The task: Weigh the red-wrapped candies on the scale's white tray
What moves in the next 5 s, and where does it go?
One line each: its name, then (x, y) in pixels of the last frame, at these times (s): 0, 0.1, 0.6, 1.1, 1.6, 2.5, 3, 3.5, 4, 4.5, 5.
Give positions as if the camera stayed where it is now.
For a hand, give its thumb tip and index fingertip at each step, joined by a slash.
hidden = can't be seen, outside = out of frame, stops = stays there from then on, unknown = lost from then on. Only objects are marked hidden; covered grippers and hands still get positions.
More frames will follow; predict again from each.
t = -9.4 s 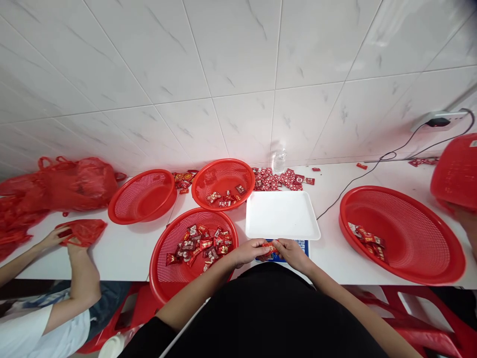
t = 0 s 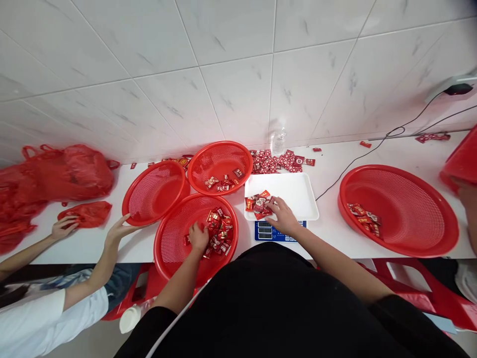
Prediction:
bunch of red-wrapped candies: (259, 205) (258, 204) (255, 204) (263, 199) (268, 204) (284, 204) (343, 203) (371, 208) stops
handful of red-wrapped candies: hidden hidden hidden hidden hidden hidden hidden hidden (209, 222) (132, 201) (122, 191)
left hand: (206, 227)/(198, 221) (207, 223)/(200, 216) (212, 216)/(209, 211) (250, 209)/(253, 200) (270, 199)/(271, 197) (291, 213)/(284, 187) (237, 204)/(231, 194) (210, 226)/(198, 225) (221, 227)/(220, 222) (144, 193)/(152, 194) (175, 198)/(170, 199)
right hand: (267, 218)/(265, 204) (257, 220)/(256, 202) (256, 211)/(251, 203) (266, 201)/(259, 198) (265, 198)/(266, 196) (284, 194)/(280, 192) (359, 196)/(350, 190) (414, 212)/(404, 216) (372, 195)/(372, 197) (364, 197)/(367, 201) (366, 200)/(370, 203)

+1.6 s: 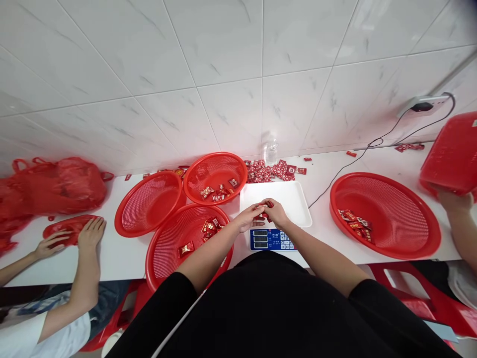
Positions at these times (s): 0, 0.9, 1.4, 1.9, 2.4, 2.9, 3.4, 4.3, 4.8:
bunch of red-wrapped candies: (263, 212) (278, 211) (334, 209) (359, 213) stops
handful of red-wrapped candies: hidden hidden hidden hidden (205, 230) (132, 210) (124, 200) stops
left hand: (265, 208)/(266, 206) (285, 220)/(277, 195) (233, 213)/(228, 203) (206, 237)/(194, 236) (218, 238)/(217, 233) (140, 204)/(149, 205) (171, 209)/(166, 210) unknown
right hand: (260, 206)/(261, 205) (278, 202)/(274, 200) (348, 202)/(339, 197) (400, 217)/(392, 221) (359, 201)/(360, 203) (353, 203)/(357, 207) (355, 206)/(359, 208) (332, 204)/(327, 200) (329, 204)/(325, 200)

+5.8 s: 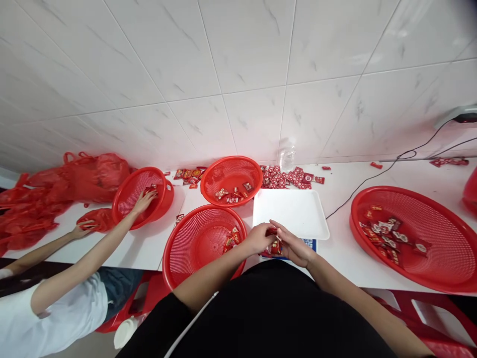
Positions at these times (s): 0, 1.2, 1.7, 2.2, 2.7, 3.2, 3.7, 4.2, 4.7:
bunch of red-wrapped candies: (274, 244) (280, 239) (276, 218) stops
right hand: (278, 231)/(274, 219) (289, 225)/(281, 223) (295, 211)/(285, 214) (296, 213)/(289, 212) (299, 228)/(294, 223) (293, 232)/(285, 227) (294, 234)/(288, 229) (296, 234)/(292, 231) (295, 231)/(293, 228)

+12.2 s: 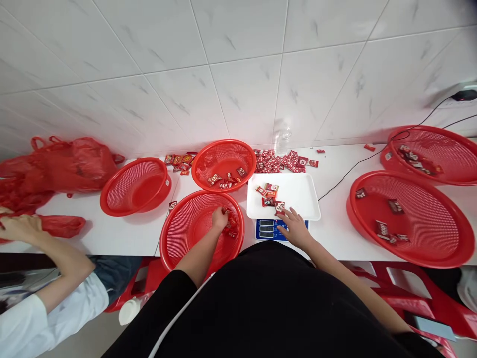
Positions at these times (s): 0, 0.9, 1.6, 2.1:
left hand: (227, 210)/(226, 212) (243, 204)/(244, 198) (240, 220)/(234, 199) (232, 222)/(231, 208)
right hand: (279, 225)/(277, 216) (301, 217)/(297, 210) (286, 220)/(279, 215) (284, 222)/(278, 217)

